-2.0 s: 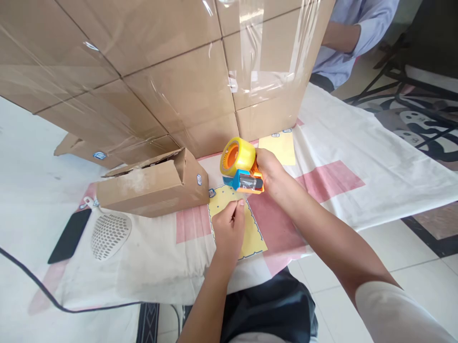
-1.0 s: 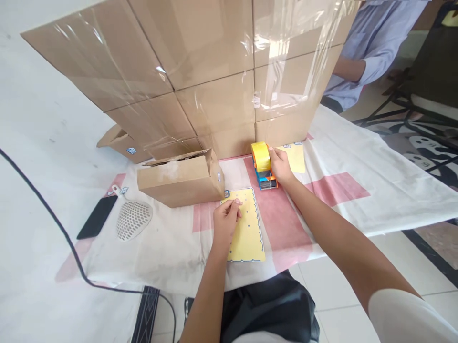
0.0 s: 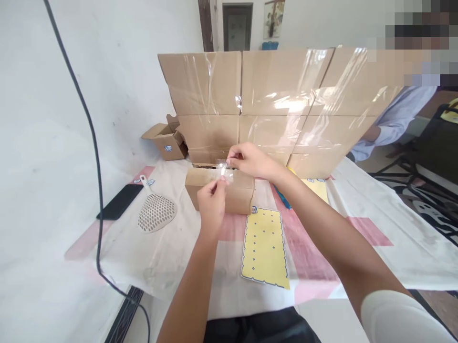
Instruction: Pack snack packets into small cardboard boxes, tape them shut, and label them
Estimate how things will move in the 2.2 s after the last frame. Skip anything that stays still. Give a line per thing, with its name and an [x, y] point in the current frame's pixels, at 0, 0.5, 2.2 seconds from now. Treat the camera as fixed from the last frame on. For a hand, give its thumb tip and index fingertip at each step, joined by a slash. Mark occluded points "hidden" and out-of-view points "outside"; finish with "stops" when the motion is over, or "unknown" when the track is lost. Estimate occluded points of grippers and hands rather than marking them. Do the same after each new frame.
left hand: [224, 179]/[229, 191] [219, 175]/[219, 186] unknown
right hand: [231, 162]/[234, 168] [229, 168]/[228, 170] [273, 197]/[274, 201]

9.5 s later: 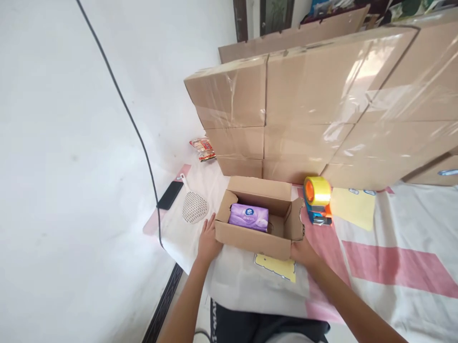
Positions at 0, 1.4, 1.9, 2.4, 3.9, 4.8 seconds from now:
long cardboard box with tape: [258, 219] [259, 213] [253, 217] [248, 216] [249, 233] [242, 209]
purple packet: [249, 217] [248, 213] [243, 217] [242, 219] [233, 232] hidden
left hand: [221, 234]/[225, 220] [217, 233]/[220, 221] [219, 235]/[221, 222] [205, 232]/[210, 214] [230, 274]/[226, 248] [234, 219]/[230, 208]

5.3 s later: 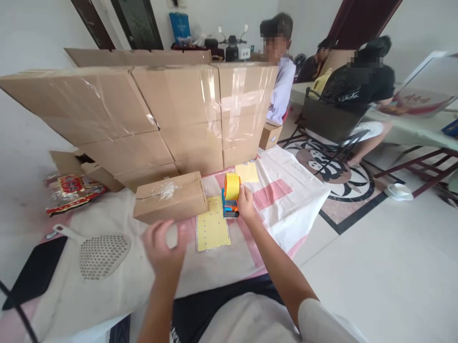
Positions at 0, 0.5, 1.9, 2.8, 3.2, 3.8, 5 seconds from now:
tape dispenser with yellow roll: [231, 194] [232, 198] [273, 180] [256, 177] stops
long cardboard box with tape: [171, 198] [171, 198] [171, 198] [171, 198] [171, 198] [169, 202] [145, 200]
strip of clear tape: hidden hidden [237, 234] [210, 221] [167, 187] [165, 194] [142, 194]
left hand: [185, 224]/[174, 219] [235, 222]/[235, 233] [241, 228]/[234, 242] [205, 234]/[209, 235] [172, 197]/[179, 203] [165, 211]/[173, 213] [161, 218]/[154, 204]
right hand: [240, 184]/[237, 195] [242, 195]/[241, 206] [293, 163]/[287, 171] [212, 209]/[206, 206] [167, 174]/[161, 169] [170, 186]/[167, 171] unknown

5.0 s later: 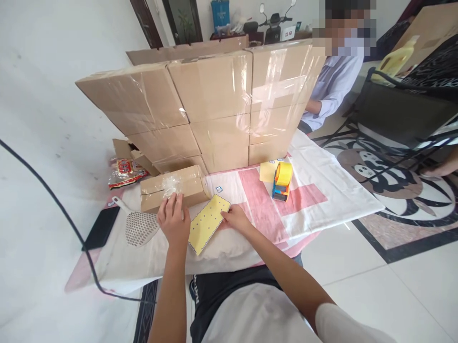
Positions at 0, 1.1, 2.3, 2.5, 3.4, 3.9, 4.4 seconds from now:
long cardboard box with tape: [174, 189] [174, 188] [268, 174] [377, 183] [339, 178] [330, 157] [301, 132]
strip of clear tape: [172, 184] [172, 184] [282, 157] [396, 168] [344, 167] [336, 147] hidden
left hand: [185, 208]/[181, 193] [190, 210]/[180, 194] [274, 205]/[284, 187] [338, 208]/[370, 197] unknown

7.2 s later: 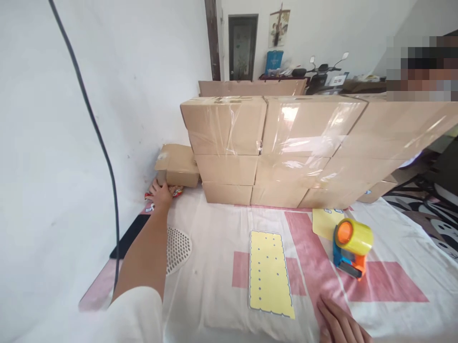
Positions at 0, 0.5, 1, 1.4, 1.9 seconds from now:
small open cardboard box: [178, 165] [181, 164] [172, 168] [232, 231] [266, 235]
red snack packet: [169, 192] [172, 190] [138, 202] [167, 249] [202, 238]
left hand: [176, 185]/[168, 181] [174, 181]/[172, 179] [158, 185]/[146, 186] [195, 269]/[212, 264] [208, 237]/[205, 220]

